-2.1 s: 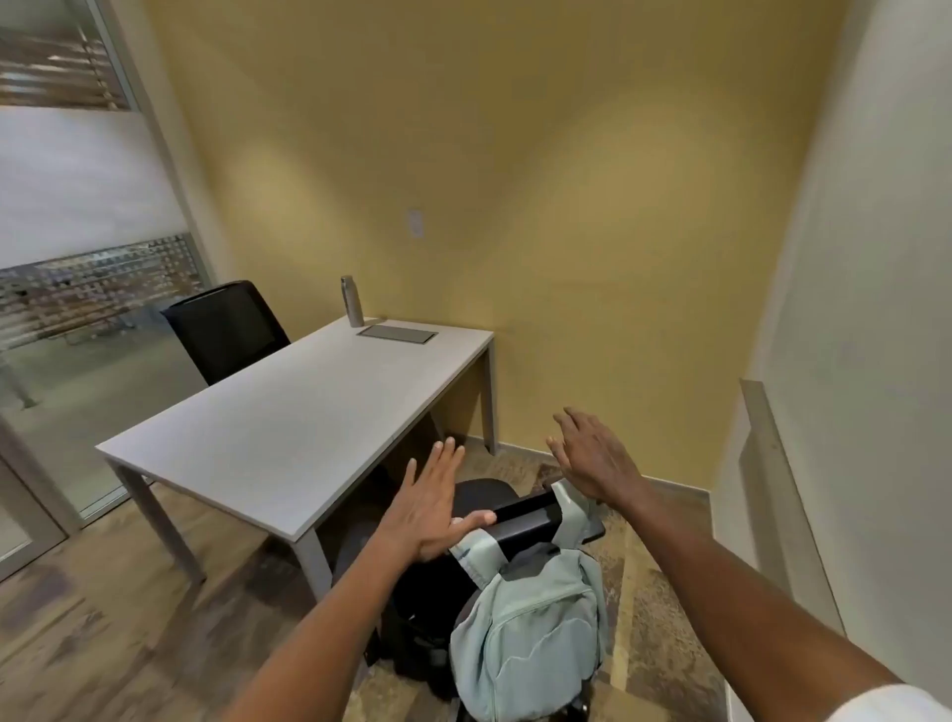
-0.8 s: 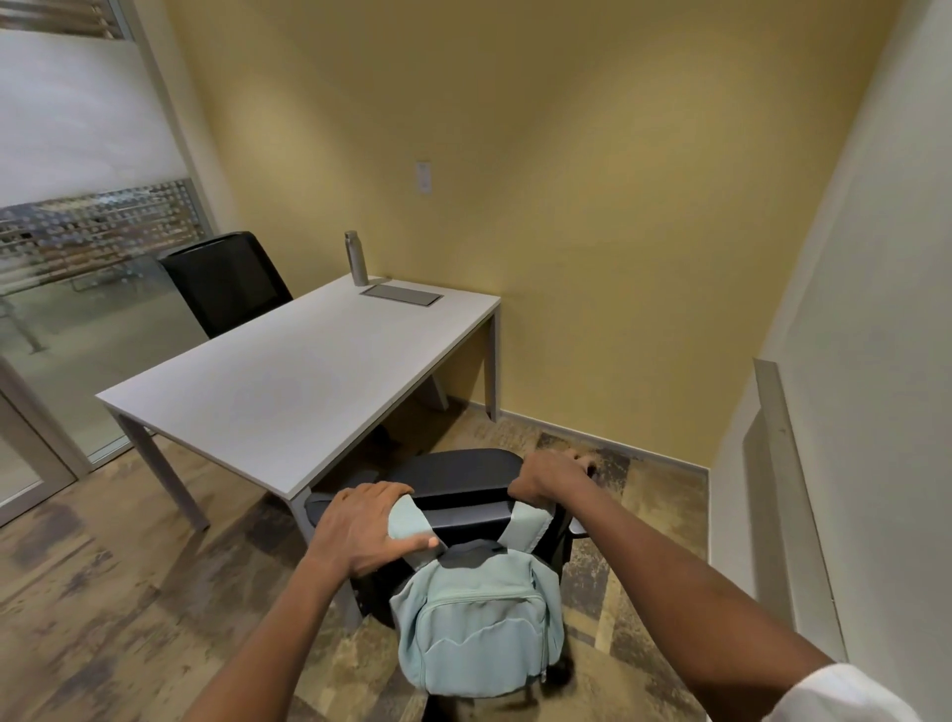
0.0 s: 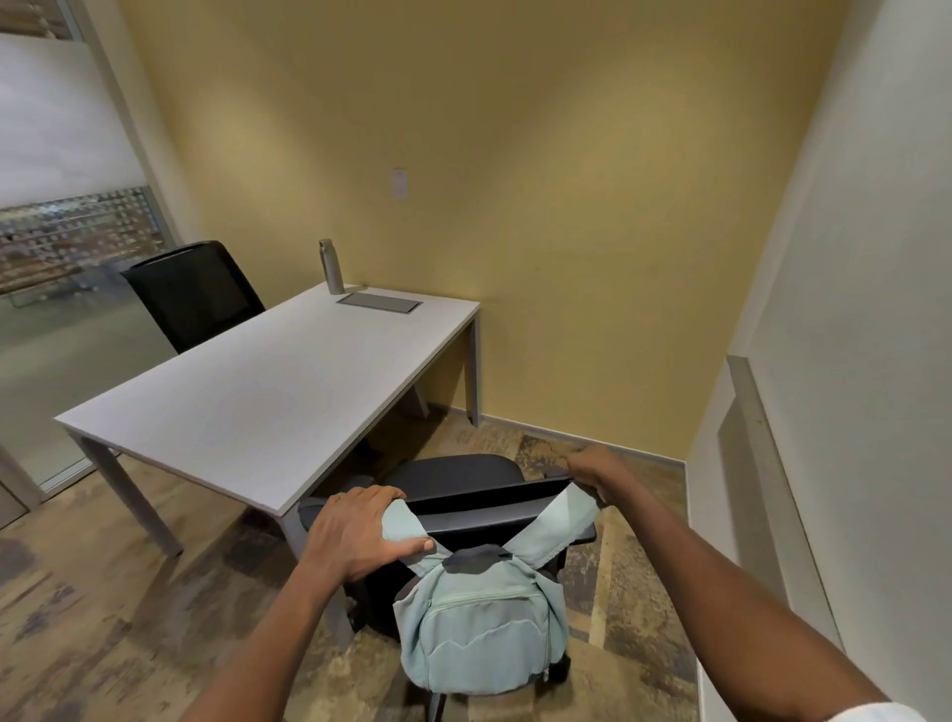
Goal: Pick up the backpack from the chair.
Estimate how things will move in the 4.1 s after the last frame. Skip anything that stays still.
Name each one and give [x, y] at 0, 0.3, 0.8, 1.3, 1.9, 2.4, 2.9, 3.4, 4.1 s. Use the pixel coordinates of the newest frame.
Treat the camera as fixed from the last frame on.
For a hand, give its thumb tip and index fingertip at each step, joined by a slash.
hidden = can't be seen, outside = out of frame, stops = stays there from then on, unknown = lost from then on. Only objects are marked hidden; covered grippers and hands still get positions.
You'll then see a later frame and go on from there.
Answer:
light blue-green backpack: [482, 622] [481, 635] [460, 678] [442, 667] [414, 685] [376, 686] [350, 712] outside [630, 631]
black office chair: [461, 536] [469, 538] [475, 552] [462, 543] [432, 541] [463, 518] stops
left hand: [430, 540]/[405, 497] [437, 538]/[410, 497] [444, 541]/[419, 502] [442, 543]/[421, 507] [390, 520]/[368, 494] [289, 501]/[275, 502] [301, 536]/[298, 544] [426, 522]/[451, 559] [625, 461]/[626, 476]
right hand: [572, 464]/[568, 463] [599, 492]/[594, 501] [485, 602]/[537, 592] [462, 585]/[473, 585] [425, 558]/[447, 569] [346, 552]/[373, 555] [335, 569]/[364, 577] [401, 510]/[423, 531] [635, 386]/[681, 430]

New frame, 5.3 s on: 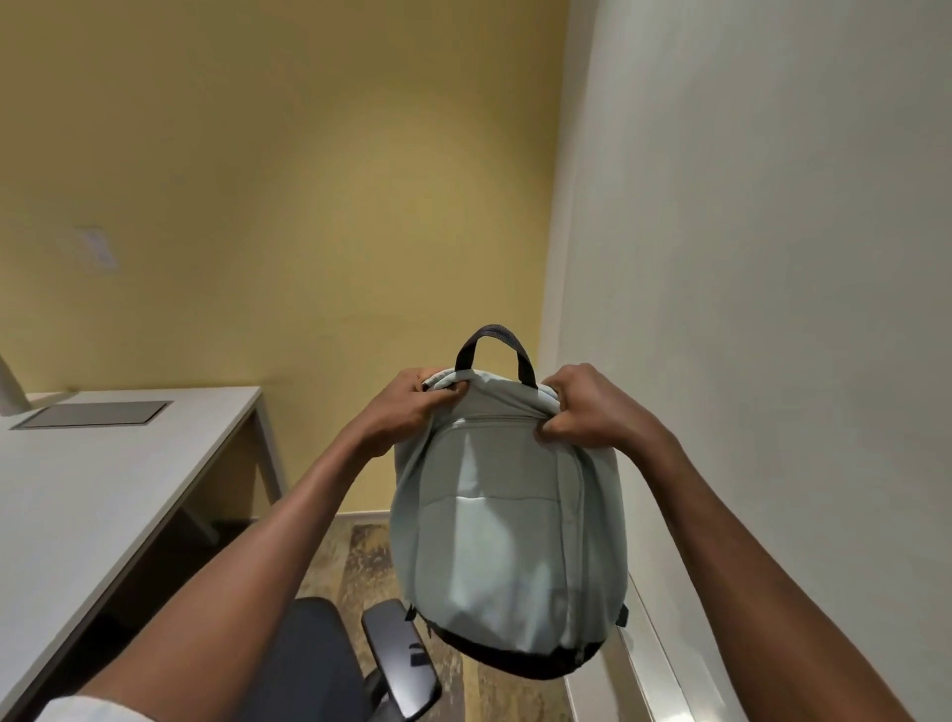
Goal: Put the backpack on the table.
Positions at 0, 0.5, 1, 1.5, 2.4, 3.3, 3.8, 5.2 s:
light blue-green backpack: [509, 524] [460, 425] [417, 379] [378, 375] [300, 332] [221, 316] [194, 318] [193, 342]
left hand: [466, 385]/[472, 398] [413, 318]/[413, 319] [368, 295]/[369, 290] [334, 293]/[334, 290] [265, 264]/[267, 259] [146, 274]/[146, 278] [134, 269]/[140, 271] [187, 309]/[161, 299]
right hand: [551, 432]/[570, 421] [481, 345]/[492, 332] [428, 313]/[435, 305] [386, 311]/[384, 304] [313, 298]/[314, 292] [215, 255]/[223, 259] [208, 272]/[213, 278] [226, 293]/[223, 283]

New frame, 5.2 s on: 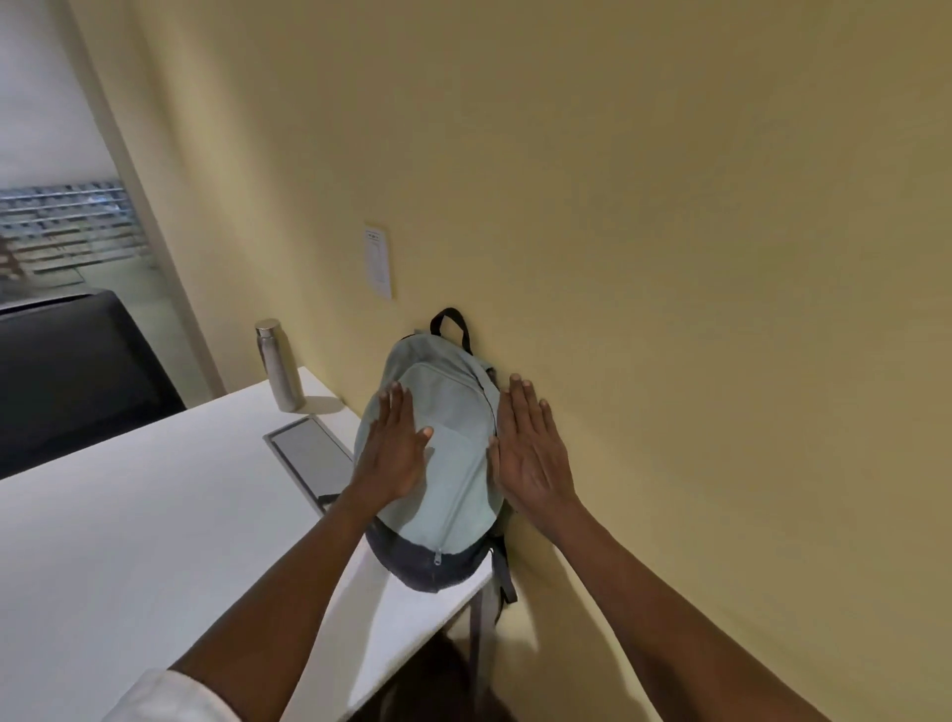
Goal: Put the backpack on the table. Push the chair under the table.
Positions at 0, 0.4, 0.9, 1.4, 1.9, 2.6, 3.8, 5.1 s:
left hand: [427, 428]/[401, 390] [466, 510]/[434, 462] [501, 636]/[463, 562] outside outside unknown
right hand: [500, 433]/[510, 397] [571, 510]/[579, 459] [657, 640]/[672, 560] outside outside unknown

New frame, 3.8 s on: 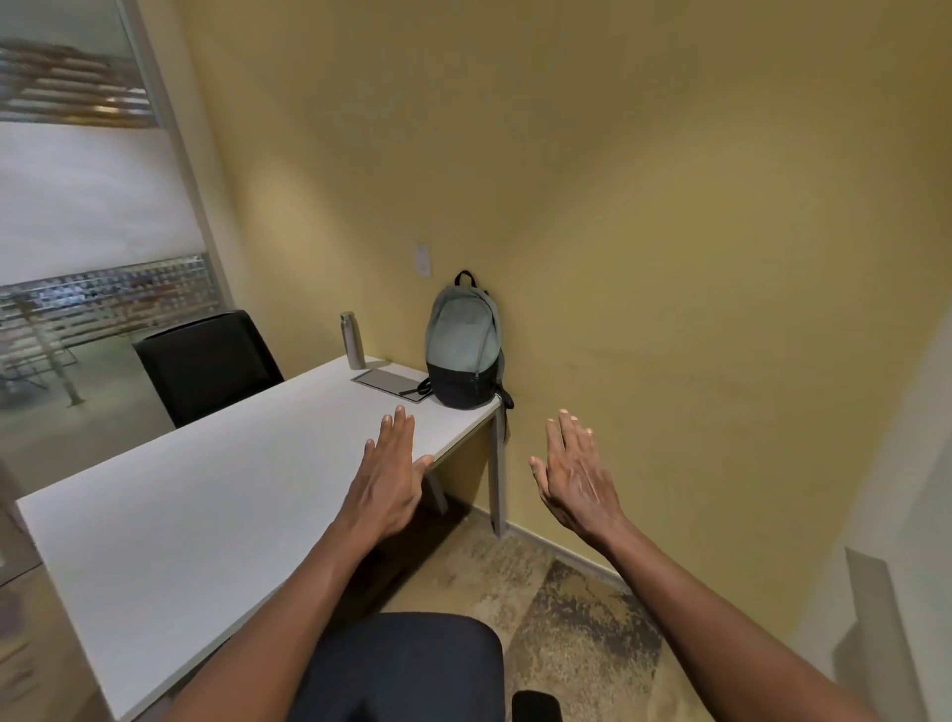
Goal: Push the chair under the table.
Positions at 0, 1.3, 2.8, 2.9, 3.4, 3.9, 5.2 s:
black office chair: [409, 677] [409, 677] outside outside [306, 713] [369, 618] [403, 519]
left hand: [422, 453]/[406, 412] outside/[209, 652] outside outside [317, 708]/[326, 623] [385, 585]/[370, 548] [429, 481]/[402, 465]
right hand: [536, 454]/[557, 421] outside/[412, 679] outside outside [415, 588]/[449, 629] [433, 522]/[452, 531] [448, 444]/[485, 415]

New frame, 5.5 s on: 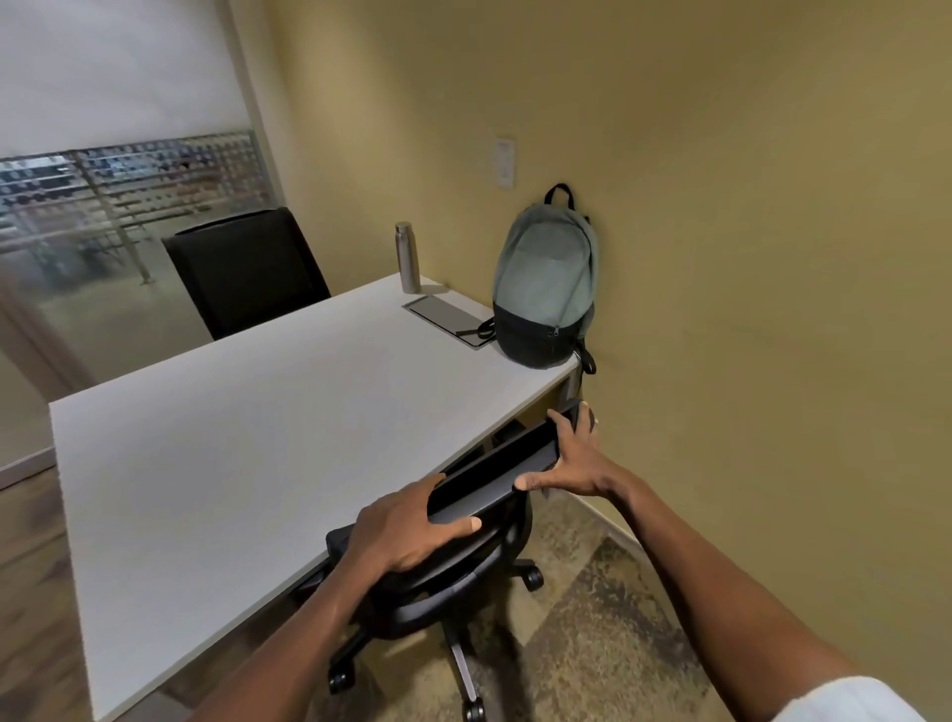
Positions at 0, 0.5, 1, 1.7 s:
black office chair: [443, 557] [446, 518] [440, 490] [438, 506]
left hand: [483, 517]/[447, 475] [477, 473]/[443, 445] [476, 442]/[444, 428] [453, 439]/[423, 421]
right hand: [514, 484]/[546, 413] [506, 446]/[529, 380] [497, 425]/[520, 358] [508, 415]/[547, 385]

